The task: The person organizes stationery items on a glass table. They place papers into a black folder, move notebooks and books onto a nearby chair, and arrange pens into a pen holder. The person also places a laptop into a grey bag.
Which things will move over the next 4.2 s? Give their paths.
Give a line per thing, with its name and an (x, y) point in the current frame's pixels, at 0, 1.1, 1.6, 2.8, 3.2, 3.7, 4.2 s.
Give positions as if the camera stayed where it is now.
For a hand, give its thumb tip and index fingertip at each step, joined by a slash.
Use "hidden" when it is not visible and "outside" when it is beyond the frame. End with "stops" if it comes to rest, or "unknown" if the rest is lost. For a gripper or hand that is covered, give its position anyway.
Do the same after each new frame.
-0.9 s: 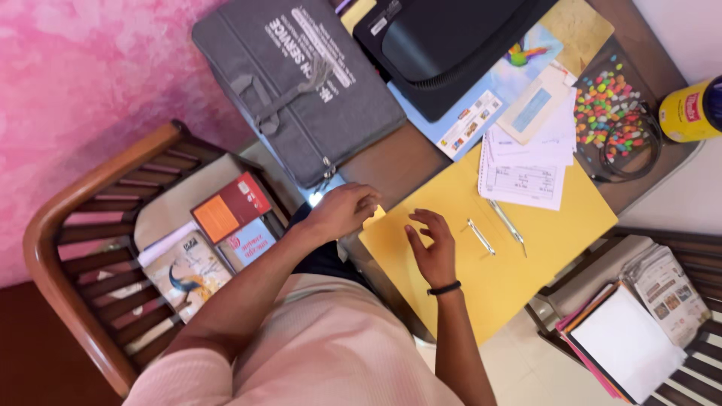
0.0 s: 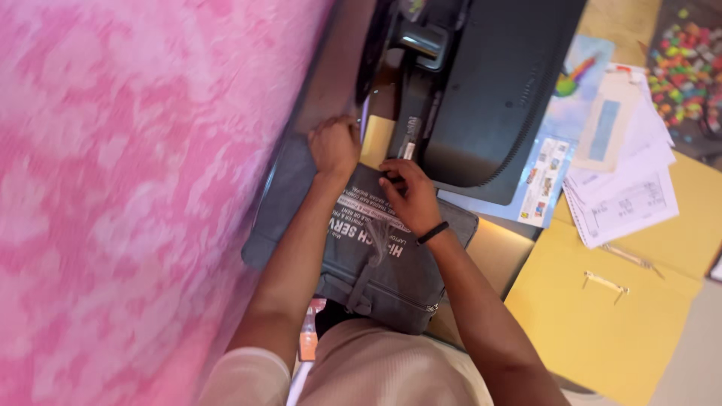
light purple pen: (364, 117) (538, 243) (537, 249) (451, 245) stops
black computer monitor: (491, 90) (491, 90) (491, 90) (443, 95) (418, 91) (351, 95) (304, 81)
left hand: (356, 129)/(354, 127) (519, 247)/(515, 242) (500, 228)/(496, 224) (383, 168)/(394, 122) (397, 172)/(366, 121) (370, 159)/(337, 114) (329, 148)/(300, 107)
right hand: (382, 181)/(382, 167) (521, 247)/(517, 243) (522, 241)/(522, 234) (475, 154)/(475, 149) (454, 142)/(475, 103) (363, 108)/(396, 63) (293, 124)/(309, 69)

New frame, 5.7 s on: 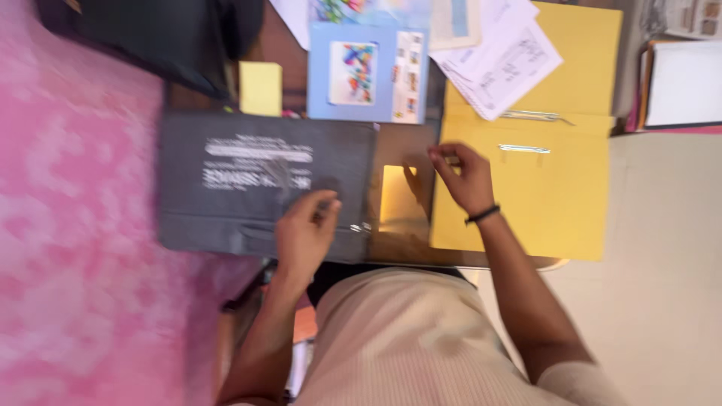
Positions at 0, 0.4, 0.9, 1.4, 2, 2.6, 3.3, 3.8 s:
light purple pen: (375, 176) (375, 176) (353, 85) (446, 114) outside outside outside hidden
left hand: (337, 203)/(329, 192) (373, 183)/(365, 161) (357, 127)/(348, 112) (412, 138)/(406, 137) outside/(717, 163) outside outside outside
right hand: (434, 155)/(435, 151) (459, 213)/(457, 208) (475, 221)/(473, 215) (590, 212)/(585, 205) (701, 183)/(690, 172) outside outside outside

